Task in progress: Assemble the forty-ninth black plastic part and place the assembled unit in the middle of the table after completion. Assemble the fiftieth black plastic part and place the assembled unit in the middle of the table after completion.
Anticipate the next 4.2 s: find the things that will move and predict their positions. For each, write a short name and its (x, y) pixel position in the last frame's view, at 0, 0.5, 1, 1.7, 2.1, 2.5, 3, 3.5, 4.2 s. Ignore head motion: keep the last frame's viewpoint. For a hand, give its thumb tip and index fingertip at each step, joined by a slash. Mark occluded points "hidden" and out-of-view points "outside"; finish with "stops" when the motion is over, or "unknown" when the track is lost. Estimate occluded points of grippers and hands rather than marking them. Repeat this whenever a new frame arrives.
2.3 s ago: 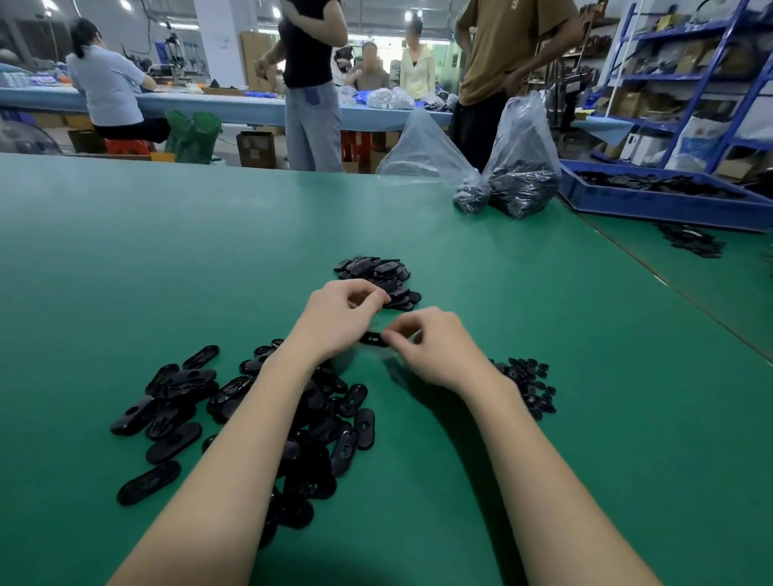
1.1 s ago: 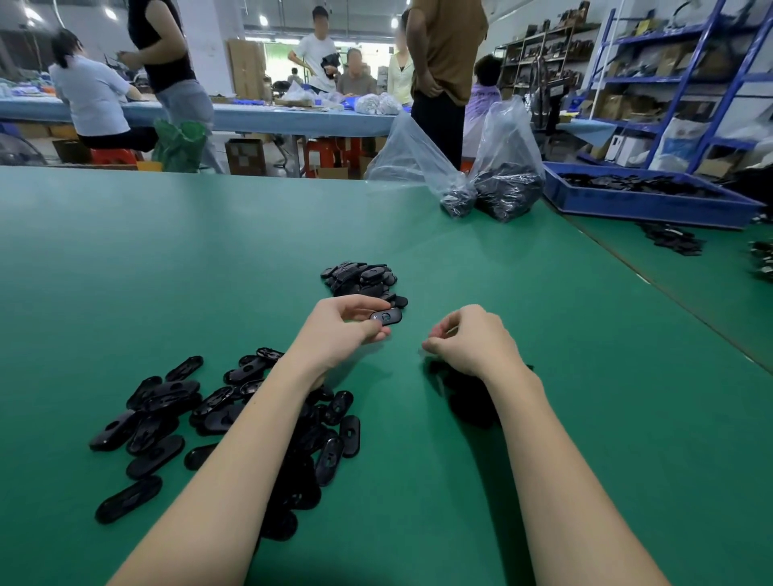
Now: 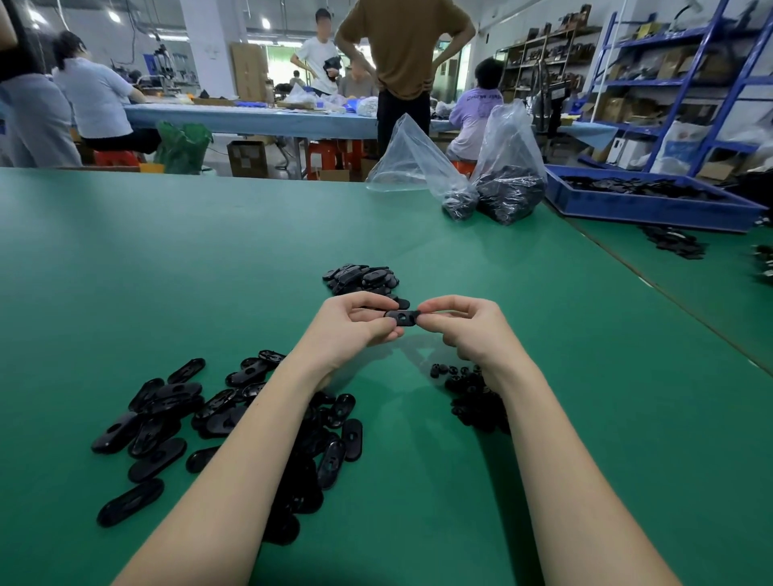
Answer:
black oval plastic plate: (402, 318) (403, 318) (404, 323) (396, 323) (398, 324) (396, 317) (380, 294) (373, 279) hidden
left hand: (390, 325)/(394, 310) (398, 326)/(401, 312) (400, 332)/(405, 317) (394, 334)/(396, 323) (397, 335)/(397, 324) (391, 329)/(398, 309) (378, 300)/(372, 292) (368, 284)/(368, 280) (369, 303)/(368, 311)
right hand: (419, 320)/(420, 312) (412, 323)/(413, 318) (406, 328)/(416, 323) (402, 328)/(410, 329) (403, 328)/(413, 330) (405, 320)/(412, 319) (411, 322)/(414, 324) (410, 326)/(408, 330) (351, 380)/(350, 380)

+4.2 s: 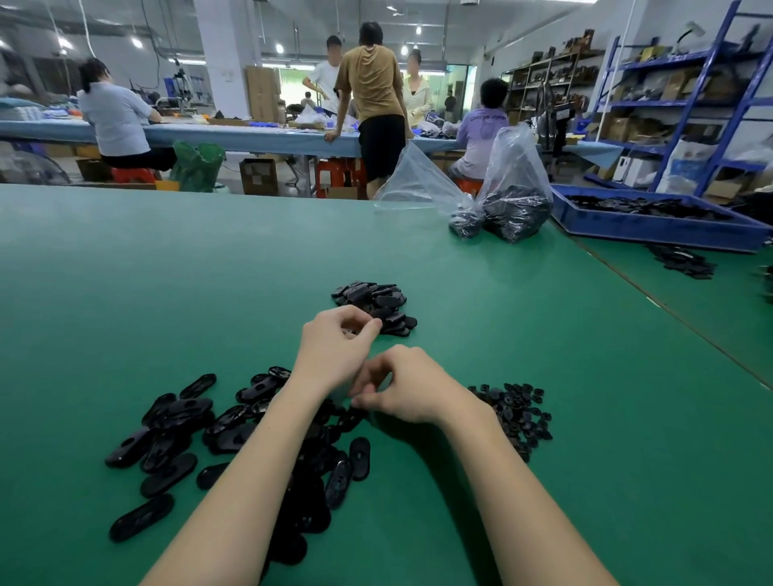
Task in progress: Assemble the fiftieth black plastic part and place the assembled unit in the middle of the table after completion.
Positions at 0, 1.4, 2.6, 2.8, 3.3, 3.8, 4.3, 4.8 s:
black oval plastic plate: (351, 416) (402, 349) (401, 330) (403, 329) (410, 330) stops
small black plastic button: hidden (452, 388) (423, 337) (419, 331) (422, 330) (420, 331) hidden hidden
left hand: (377, 321)/(376, 330) (399, 350)/(410, 337) (403, 342)/(403, 316) (409, 339)/(402, 315) (412, 343)/(410, 315) (407, 343)/(403, 322) (410, 346)/(406, 322) (411, 348)/(410, 325)
right hand: (358, 398)/(358, 399) (456, 393)/(456, 384) (424, 339)/(422, 333) (418, 337)/(420, 332) (421, 334)/(423, 333) stops

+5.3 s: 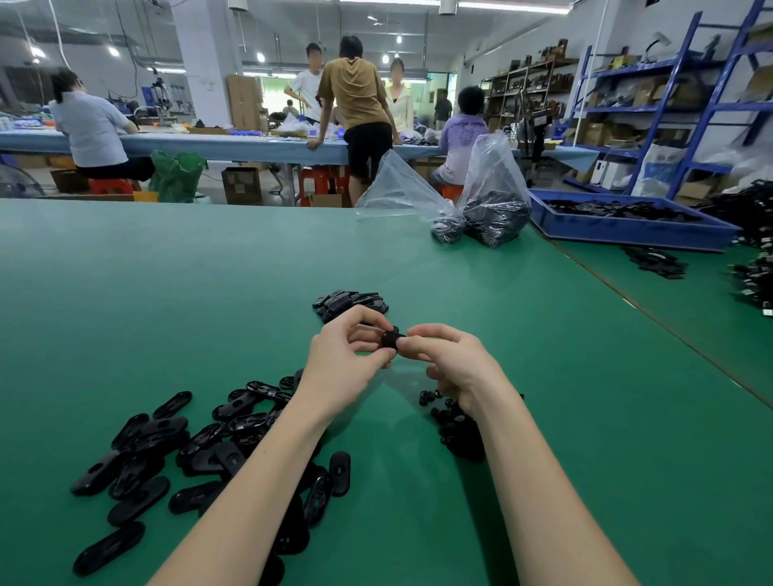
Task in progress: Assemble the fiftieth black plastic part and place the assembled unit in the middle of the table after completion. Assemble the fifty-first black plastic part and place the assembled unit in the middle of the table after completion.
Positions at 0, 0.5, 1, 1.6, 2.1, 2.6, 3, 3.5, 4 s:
black oval plastic plate: (391, 340) (386, 343) (388, 350) (386, 349) (366, 307) hidden hidden hidden hidden
black oval plastic plate: hidden hidden hidden hidden (312, 418) (312, 418) (316, 410) (391, 364) (385, 354)
left hand: (390, 355)/(388, 333) (386, 351)/(384, 338) (390, 361)/(389, 348) (389, 360)/(390, 344) (369, 308)/(362, 302) (356, 320)/(353, 327) (364, 332)/(367, 347) (388, 356)/(396, 364) (377, 372)/(387, 349)
right hand: (398, 341)/(406, 338) (392, 347)/(401, 347) (394, 355)/(404, 358) (397, 347)/(402, 346) (408, 347)/(407, 354) (373, 374)/(375, 377) (325, 411)/(336, 414) (405, 363)/(403, 364) (426, 398)/(430, 392)

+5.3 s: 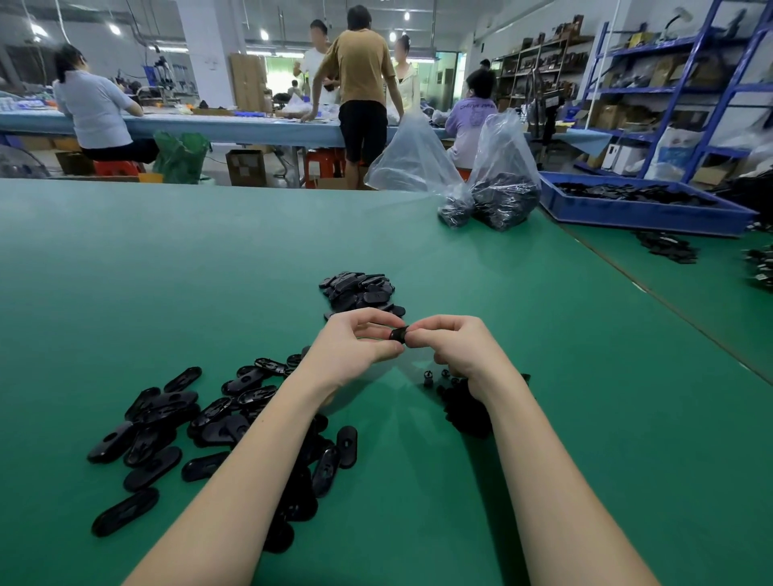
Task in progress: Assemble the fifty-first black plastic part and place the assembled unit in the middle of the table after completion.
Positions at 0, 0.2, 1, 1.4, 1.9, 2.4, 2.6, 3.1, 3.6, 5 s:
left hand: (403, 349)/(404, 325) (397, 351)/(403, 327) (387, 342)/(394, 332) (392, 345)/(396, 333) (392, 347)/(393, 332) (390, 346)/(391, 333) (392, 337)/(394, 316) (399, 335)/(396, 314) (400, 341)/(400, 317) (390, 344)/(396, 327)
right hand: (404, 336)/(408, 334) (402, 340)/(409, 327) (399, 338)/(404, 340) (397, 340)/(405, 343) (395, 340)/(403, 341) (393, 339)/(402, 341) (402, 325)/(409, 326) (400, 320)/(403, 321) (408, 324)/(411, 326) (399, 335)/(407, 337)

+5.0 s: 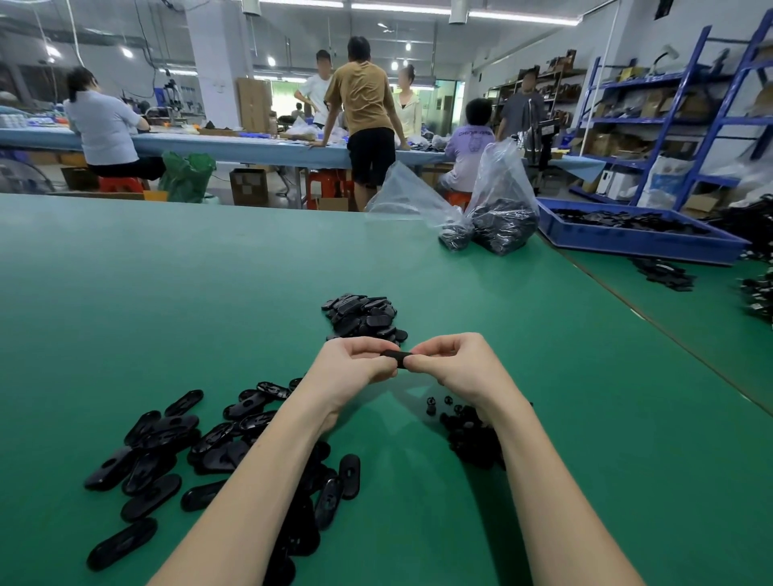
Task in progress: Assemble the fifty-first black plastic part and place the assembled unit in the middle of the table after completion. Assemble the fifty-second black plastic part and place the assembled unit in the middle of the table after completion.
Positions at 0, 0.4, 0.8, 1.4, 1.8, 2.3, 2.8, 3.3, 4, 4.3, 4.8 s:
black oval plastic plate: (397, 358) (394, 354) (388, 359) (390, 358) (390, 360) (391, 358) (367, 304) hidden hidden hidden hidden
black oval plastic plate: hidden hidden hidden hidden hidden hidden hidden (310, 392) (388, 357) stops
small black plastic button: hidden hidden hidden hidden hidden hidden hidden (429, 409) (429, 409) (426, 407) (409, 355)
left hand: (393, 370)/(400, 353) (398, 366)/(398, 352) (391, 370)/(391, 357) (393, 373)/(395, 358) (391, 374)/(392, 360) (389, 369)/(392, 353) (372, 307)/(364, 302) (338, 310)/(352, 336) (377, 356)/(384, 349) (376, 355)/(383, 349) (377, 369)/(381, 351)
right hand: (403, 360)/(411, 363) (404, 359)/(410, 360) (397, 364)/(405, 365) (399, 362)/(406, 363) (398, 365)/(406, 366) (402, 357)/(409, 354) (389, 373)/(392, 377) (316, 403)/(314, 388) (414, 363)/(410, 365) (423, 413)/(417, 399) (410, 356)/(410, 354)

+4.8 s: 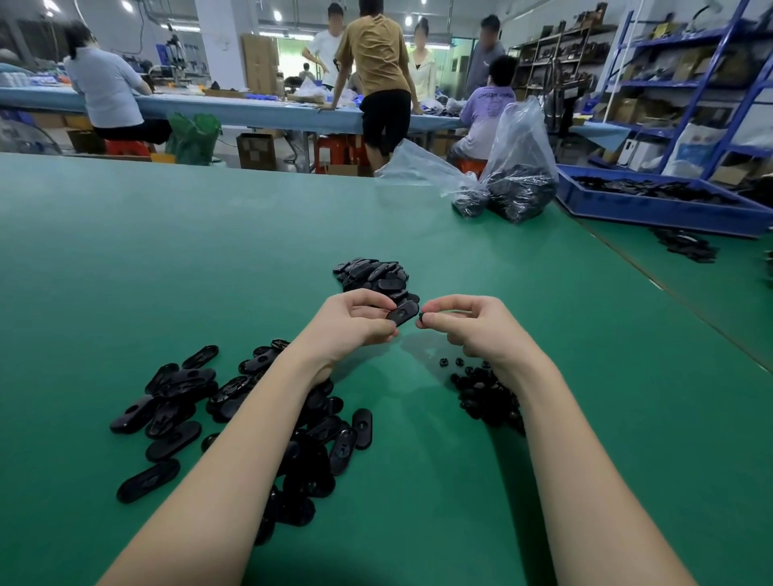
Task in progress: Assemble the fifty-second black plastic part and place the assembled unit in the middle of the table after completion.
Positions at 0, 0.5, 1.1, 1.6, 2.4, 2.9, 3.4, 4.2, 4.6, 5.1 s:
left hand: (389, 330)/(393, 312) (402, 324)/(402, 301) (405, 326)/(402, 305) (402, 319)/(400, 307) (405, 332)/(405, 319) (405, 335)/(405, 321) (404, 331)/(406, 319) (408, 323)/(408, 302) (412, 326)/(409, 304) (415, 328)/(414, 306)
right hand: (422, 317)/(422, 315) (412, 322)/(414, 321) (413, 317)/(416, 317) (409, 315)/(417, 318) (410, 325)/(416, 328) (411, 329)/(416, 330) (410, 328)/(417, 329) (429, 309)/(427, 307) (415, 308)/(418, 312) (418, 311)/(421, 315)

